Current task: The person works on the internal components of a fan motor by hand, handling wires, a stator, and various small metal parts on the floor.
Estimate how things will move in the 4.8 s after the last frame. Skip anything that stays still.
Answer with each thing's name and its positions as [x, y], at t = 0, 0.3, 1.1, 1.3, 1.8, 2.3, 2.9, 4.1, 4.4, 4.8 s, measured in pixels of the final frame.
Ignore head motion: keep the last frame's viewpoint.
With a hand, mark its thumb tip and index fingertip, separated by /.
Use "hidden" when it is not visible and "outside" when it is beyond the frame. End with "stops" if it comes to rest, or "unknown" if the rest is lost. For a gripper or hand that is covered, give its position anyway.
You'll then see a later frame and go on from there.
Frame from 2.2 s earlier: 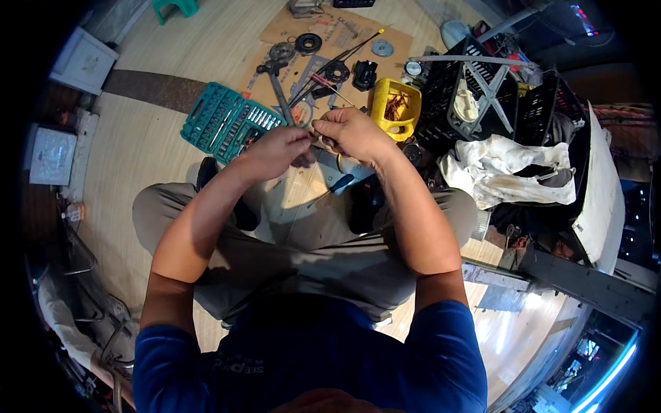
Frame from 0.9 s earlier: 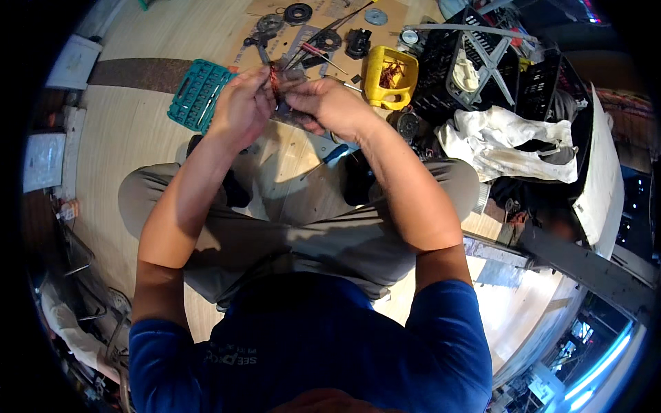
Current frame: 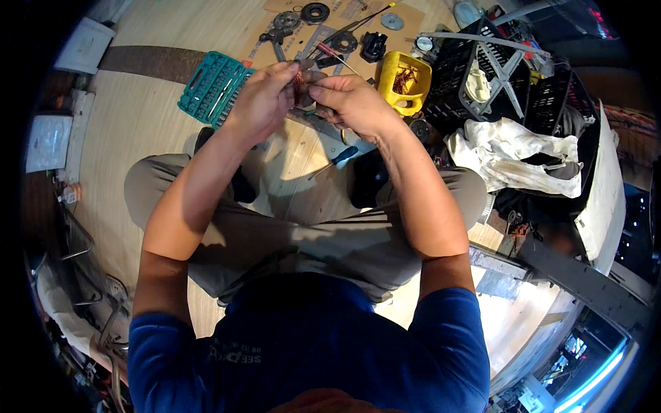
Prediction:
copper wire bundle: [299, 80] [283, 79] [312, 75] [307, 87] [304, 101] [302, 95] [318, 91] [317, 85] [317, 92] [320, 97]
left hand: [293, 63]/[309, 64] [274, 56]/[291, 62] [306, 80]/[317, 96] [299, 74]/[309, 84] [301, 76]/[316, 86] [304, 81]/[311, 97] [318, 104]/[311, 89] [314, 93]/[322, 96] [316, 102]/[317, 109] [319, 101]/[317, 103]
right hand: [309, 91]/[304, 100] [299, 102]/[295, 109] [320, 86]/[310, 80] [314, 95]/[309, 94] [320, 85]/[323, 85] [313, 85]/[306, 82] [324, 84]/[318, 93] [322, 77]/[310, 80] [321, 81]/[311, 80] [321, 74]/[314, 83]

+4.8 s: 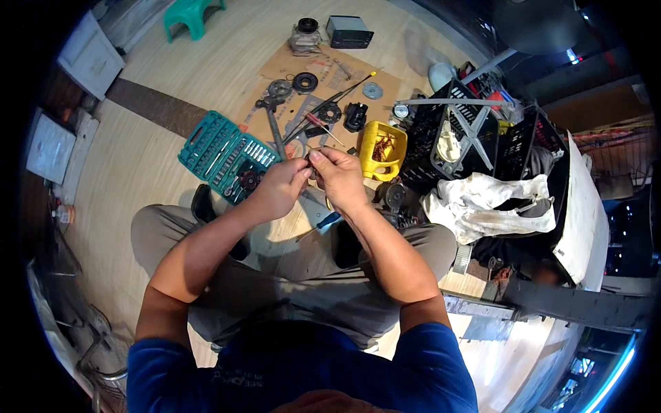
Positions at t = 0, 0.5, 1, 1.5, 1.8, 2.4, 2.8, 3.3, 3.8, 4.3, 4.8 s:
copper wire bundle: [311, 168] [308, 162] [315, 163] [313, 166] [313, 165] [318, 163] [300, 97] [261, 55] [235, 53] [298, 124] [281, 167]
left hand: [310, 172]/[308, 173] [306, 168]/[310, 176] [314, 170]/[314, 166] [303, 172]/[311, 173] [309, 171]/[311, 183] [311, 170]/[306, 170] [300, 118]/[307, 130] [264, 78]/[277, 92] [238, 79]/[250, 92] [291, 141]/[286, 140] [272, 170]/[271, 168]
right hand: [313, 149]/[306, 156] [313, 149]/[303, 153] [320, 145]/[313, 158] [324, 139]/[322, 152] [318, 140]/[316, 154] [322, 141]/[314, 148] [387, 235]/[402, 202] [384, 260]/[393, 227] [386, 257]/[391, 225] [339, 149]/[335, 115] [313, 173]/[315, 166]

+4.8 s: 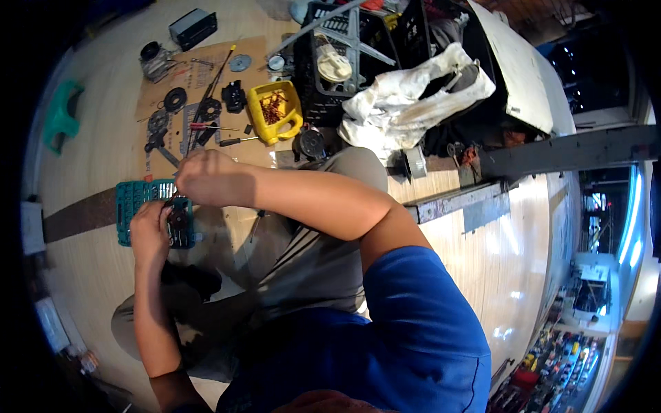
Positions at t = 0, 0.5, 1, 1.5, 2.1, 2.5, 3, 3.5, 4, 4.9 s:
copper wire bundle: [170, 201] [168, 198] [170, 213] [175, 214] [170, 214] [179, 206] [181, 206] [138, 160] [136, 160] [169, 178]
left hand: [166, 209]/[165, 207] [158, 208]/[158, 199] [168, 219]/[172, 220] [169, 221]/[171, 216] [166, 220]/[168, 218] [171, 220]/[171, 215] [174, 215]/[170, 213] [142, 169]/[149, 160] [124, 158]/[137, 147] [167, 188]/[166, 187]
right hand: [200, 185]/[197, 178] [181, 200]/[190, 192] [178, 212]/[185, 198] [183, 210]/[188, 204] [179, 208]/[179, 204] [191, 203]/[191, 196] [191, 202]/[195, 196] [159, 170]/[165, 180] [149, 169]/[156, 184] [168, 164]/[165, 156]

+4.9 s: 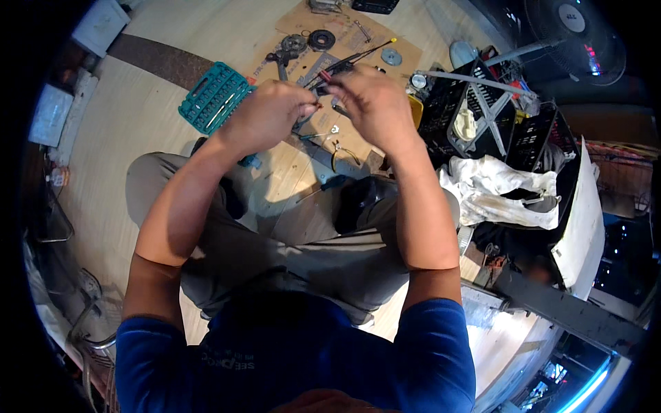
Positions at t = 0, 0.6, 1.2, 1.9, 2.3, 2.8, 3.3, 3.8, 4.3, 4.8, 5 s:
copper wire bundle: [317, 104] [316, 114] [301, 70] [313, 80] [314, 93] [322, 99] [316, 94] [325, 96] [318, 97] stops
left hand: [310, 110]/[306, 109] [300, 109]/[302, 104] [297, 76]/[300, 78] [304, 85]/[308, 78] [309, 98]/[306, 95] [316, 105]/[315, 115] [311, 100]/[306, 102] [318, 104]/[321, 111] [313, 104]/[309, 103] [311, 102]/[308, 100] [316, 101]/[314, 104]
right hand: [335, 95]/[337, 86] [326, 100]/[333, 99] [323, 99]/[327, 99] [320, 94]/[320, 94] [323, 106]/[321, 103] [329, 97]/[328, 98] [324, 91]/[326, 100] [331, 87]/[328, 93] [326, 88]/[327, 93] [324, 86]/[326, 95] [329, 85]/[328, 93]

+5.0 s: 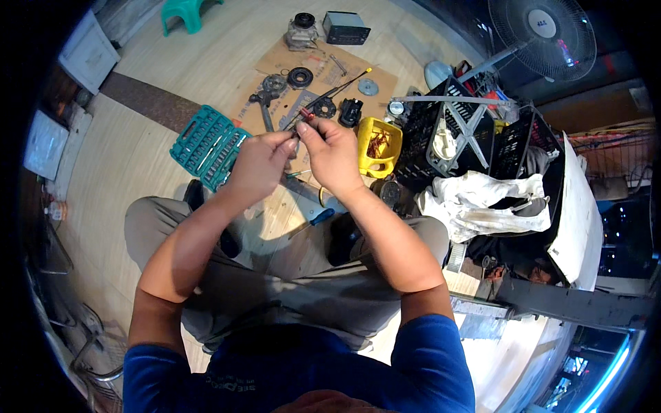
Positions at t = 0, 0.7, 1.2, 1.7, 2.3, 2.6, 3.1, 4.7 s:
copper wire bundle: [294, 136] [300, 143] [297, 139] [294, 139] [279, 141] stops
left hand: [293, 142]/[292, 144] [294, 147]/[294, 160] [294, 143]/[292, 149] [298, 147]/[292, 145] [283, 134]/[287, 133] [284, 132]/[283, 133] [282, 134]/[284, 134] [281, 135]/[278, 137]
right hand: [303, 126]/[304, 133] [303, 126]/[300, 136] [304, 129]/[302, 137] [299, 132]/[301, 141] [281, 153]/[285, 154] [286, 151]/[292, 153] [279, 161]/[282, 160] [280, 163]/[285, 158]

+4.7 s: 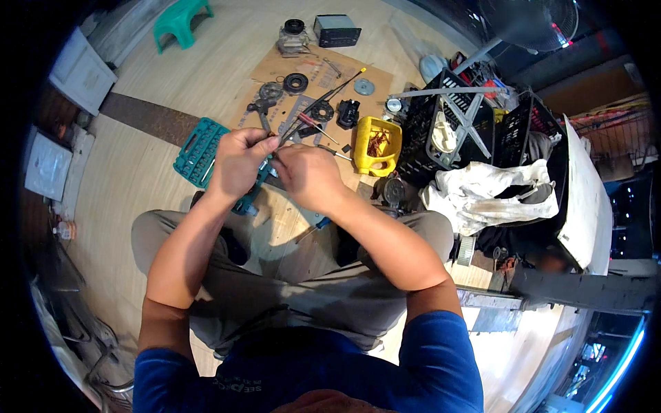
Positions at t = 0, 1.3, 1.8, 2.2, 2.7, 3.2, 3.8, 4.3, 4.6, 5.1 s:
copper wire bundle: [274, 148] [278, 147] [271, 133] [261, 138] [262, 129] [256, 138] [264, 139] [263, 128] [267, 134] [280, 121]
left hand: [275, 140]/[273, 143] [265, 125]/[269, 127] [257, 120]/[256, 122] [238, 114]/[242, 119] [248, 113]/[245, 116] [239, 115]/[241, 116] [258, 122]/[254, 127] [262, 133]/[267, 128] [269, 140]/[265, 137] [270, 133]/[278, 142]
right hand: [276, 168]/[281, 163] [282, 162]/[285, 152] [279, 154]/[286, 157] [276, 143]/[271, 149] [277, 141]/[276, 148] [275, 147]/[273, 148] [273, 161]/[286, 158] [271, 165]/[279, 160] [269, 165]/[280, 160] [274, 151]/[278, 148]

